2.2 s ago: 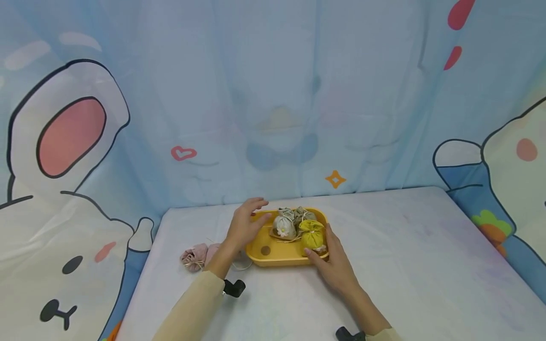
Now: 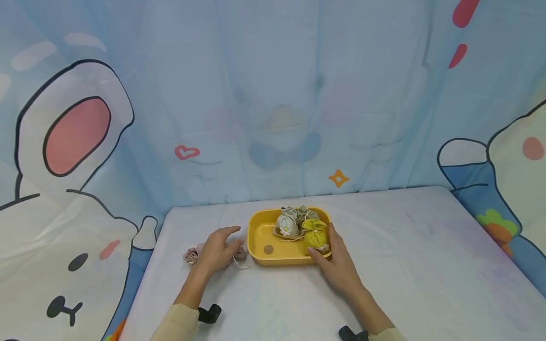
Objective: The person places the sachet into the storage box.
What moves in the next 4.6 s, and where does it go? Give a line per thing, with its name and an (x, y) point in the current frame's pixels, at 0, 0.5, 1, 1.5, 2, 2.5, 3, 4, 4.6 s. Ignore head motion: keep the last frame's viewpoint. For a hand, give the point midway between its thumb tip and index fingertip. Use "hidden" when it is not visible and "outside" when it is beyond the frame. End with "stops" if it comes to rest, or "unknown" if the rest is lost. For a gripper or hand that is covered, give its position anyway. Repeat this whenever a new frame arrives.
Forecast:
pink drawstring sachet: (236, 254) (236, 254) (234, 251) (236, 251) (233, 249) (226, 249) (226, 241) (243, 232) (255, 226)
left hand: (258, 231) (257, 237) (257, 250) (253, 249) (249, 246) (243, 235) (243, 228) (256, 212) (269, 209)

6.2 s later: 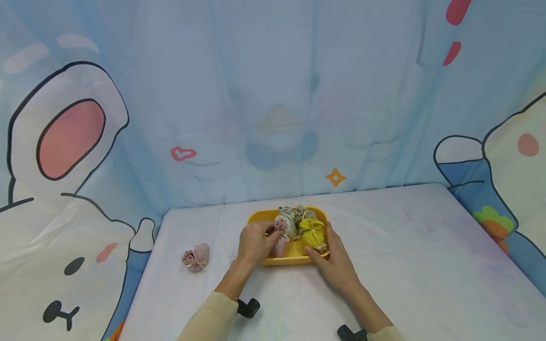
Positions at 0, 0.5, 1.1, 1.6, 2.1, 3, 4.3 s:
pink drawstring sachet: (281, 241) (286, 241) (291, 243) (292, 244) (291, 243) stops
left hand: (297, 228) (299, 231) (304, 234) (306, 235) (304, 235) (279, 224) (246, 232)

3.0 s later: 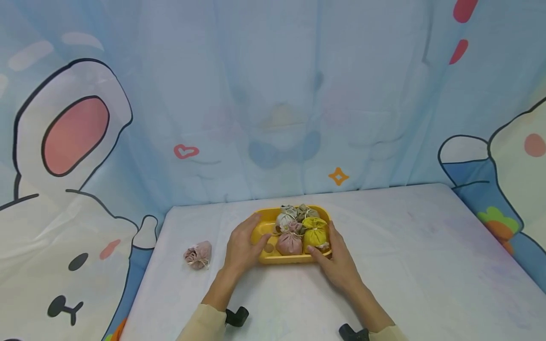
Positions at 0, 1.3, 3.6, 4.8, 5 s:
left hand: (281, 222) (248, 231) (216, 255) (215, 247) (217, 244)

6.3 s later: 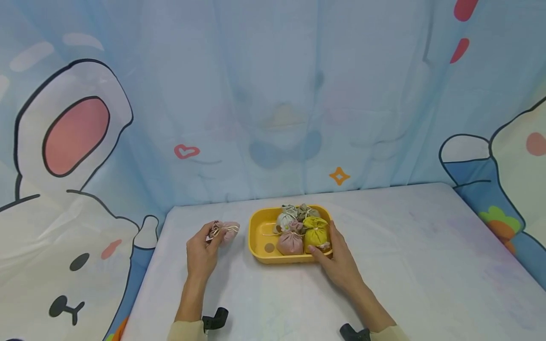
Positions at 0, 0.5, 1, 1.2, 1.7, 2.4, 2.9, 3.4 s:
pink drawstring sachet: (225, 232) (234, 228) (243, 225) (248, 224) (255, 222) (260, 226) (262, 228) hidden
left hand: (240, 224) (249, 220) (258, 217) (263, 216) (268, 214) (274, 219) (277, 224) unknown

